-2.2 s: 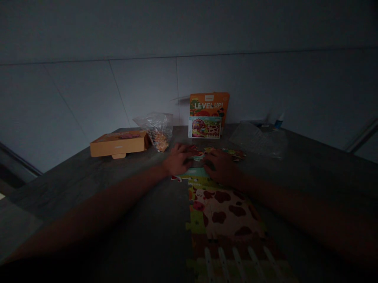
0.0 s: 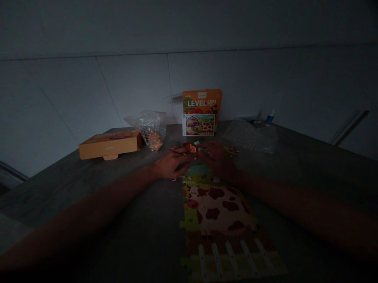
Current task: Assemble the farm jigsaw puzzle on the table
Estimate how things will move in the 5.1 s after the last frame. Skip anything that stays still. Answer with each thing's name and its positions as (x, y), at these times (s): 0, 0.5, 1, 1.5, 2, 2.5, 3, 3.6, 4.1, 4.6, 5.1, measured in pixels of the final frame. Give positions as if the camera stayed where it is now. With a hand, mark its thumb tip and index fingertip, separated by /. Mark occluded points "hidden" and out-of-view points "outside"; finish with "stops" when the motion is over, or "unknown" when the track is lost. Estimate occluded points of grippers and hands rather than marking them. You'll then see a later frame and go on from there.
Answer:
puzzle piece with red barn roof and sky: (194, 148) (195, 164) (195, 164) (196, 164) (197, 164) (194, 163) (186, 172) (183, 177) (181, 169) (174, 167) (163, 166)
left hand: (189, 165)/(198, 158) (189, 163)/(187, 163) (188, 166)/(186, 167) (189, 166)/(185, 168) (187, 161)/(188, 160) (184, 163)/(187, 162) (163, 165)/(167, 164) (181, 187)/(186, 175) (176, 171)/(182, 168) (175, 173)/(180, 160) (166, 163)/(168, 162)
right hand: (201, 152)/(196, 147) (199, 161)/(190, 154) (201, 163)/(187, 156) (202, 164)/(188, 158) (204, 162)/(191, 153) (200, 160)/(189, 154) (193, 170)/(186, 167) (189, 180)/(187, 176) (191, 177)/(185, 168) (193, 172)/(185, 164) (194, 172)/(186, 166)

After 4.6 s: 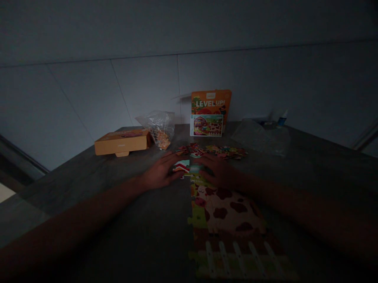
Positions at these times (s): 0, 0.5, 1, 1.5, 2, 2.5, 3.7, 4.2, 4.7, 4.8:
puzzle piece with red barn roof and sky: (182, 166) (171, 164) (164, 169) (164, 170) stops
left hand: (183, 172)/(188, 159) (174, 162)/(176, 161) (168, 174)/(172, 166) (171, 177)/(172, 173) (172, 176)/(172, 174) (173, 175)/(174, 175) (172, 175)/(174, 175) (172, 175)/(177, 170) stops

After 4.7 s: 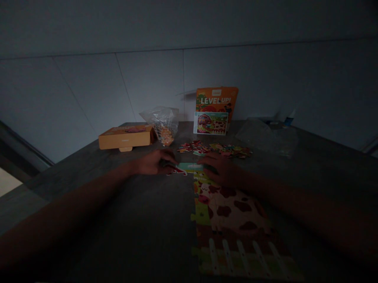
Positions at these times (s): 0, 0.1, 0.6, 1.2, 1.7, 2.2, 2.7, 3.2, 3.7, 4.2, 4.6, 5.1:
puzzle piece with red barn window: (201, 148) (201, 148) (201, 148) (201, 148) (201, 148) (201, 148) (201, 148) (201, 148) (201, 148) (200, 153) (200, 156) (200, 157)
left hand: (174, 172)/(179, 167) (174, 172)/(179, 167) (174, 171)/(179, 168) (173, 172)/(176, 168) (173, 172)/(176, 168) (173, 173)/(176, 169) (173, 173)/(176, 168) (173, 173)/(176, 168) (173, 172)/(177, 167) (180, 172)/(187, 164) (180, 179)/(192, 165) (181, 179)/(192, 165)
right hand: (205, 169)/(197, 165) (205, 169)/(198, 165) (205, 169)/(198, 166) (205, 169)/(198, 167) (205, 169)/(198, 169) (205, 169)/(200, 167) (219, 145)/(215, 154) (209, 160)/(207, 163) (205, 164)/(203, 155) stops

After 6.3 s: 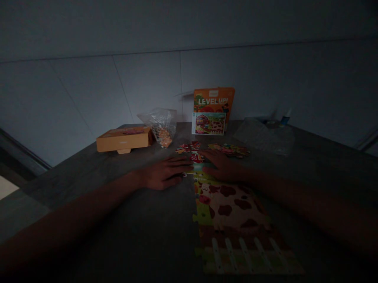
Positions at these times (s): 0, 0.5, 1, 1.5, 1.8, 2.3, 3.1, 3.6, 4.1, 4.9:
puzzle piece with red barn window: (197, 158) (196, 158) (195, 161) (193, 163) (189, 167) (190, 166) (191, 166) (190, 166) (160, 171) (154, 171)
left hand: (181, 180)/(196, 169) (181, 179)/(196, 168) (181, 179)/(192, 156) (186, 165)/(194, 157) (183, 163)/(189, 155) (185, 172)/(191, 157) (185, 172)/(192, 157) (185, 171)/(190, 157) (160, 166)/(158, 168) (158, 178)/(158, 169)
right hand: (203, 169)/(197, 153) (207, 165)/(196, 160) (206, 169)/(193, 156) (204, 179)/(188, 171) (204, 173)/(192, 166) (205, 171)/(191, 158) (205, 170)/(192, 159) (206, 169)/(192, 159) (205, 170)/(195, 164) (205, 170)/(195, 165)

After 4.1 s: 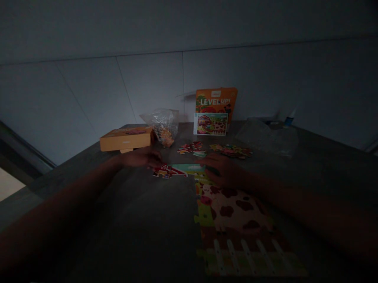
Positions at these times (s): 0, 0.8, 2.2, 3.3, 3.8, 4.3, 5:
puzzle piece with red barn window: (161, 171) (156, 171) (170, 182) (187, 184) (186, 183) (179, 166) (171, 163)
left hand: (162, 166)/(160, 168) (159, 178)/(160, 169) (170, 192)/(176, 177) (189, 191)/(194, 182) (189, 193)/(191, 181) (179, 167)/(184, 163) (177, 159)/(179, 160)
right hand: (207, 170)/(196, 165) (207, 170)/(196, 166) (207, 170)/(196, 167) (206, 170)/(196, 166) (206, 171)/(198, 168) (207, 169)/(200, 170) (222, 152)/(224, 152)

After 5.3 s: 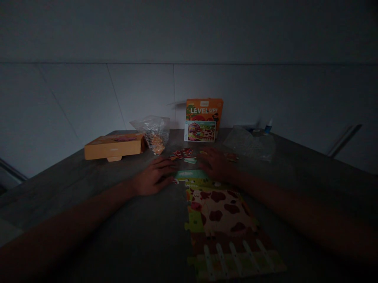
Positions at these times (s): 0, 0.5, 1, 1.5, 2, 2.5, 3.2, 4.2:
pale blue sky puzzle piece: (190, 160) (190, 160) (190, 161) (195, 165) (198, 166) (200, 162) (188, 176) (186, 177)
left hand: (173, 179)/(180, 173) (175, 183)/(184, 174) (175, 183)/(184, 174) (175, 182)/(184, 174) (174, 182)/(183, 174) (175, 182)/(183, 175) (179, 186)/(185, 171) (173, 176)/(181, 165)
right hand: (201, 165)/(198, 158) (196, 175)/(192, 165) (194, 173)/(189, 164) (197, 169)/(195, 165) (199, 168)/(196, 161) (203, 165)/(198, 153) (190, 179)/(191, 179) (191, 177)/(193, 181)

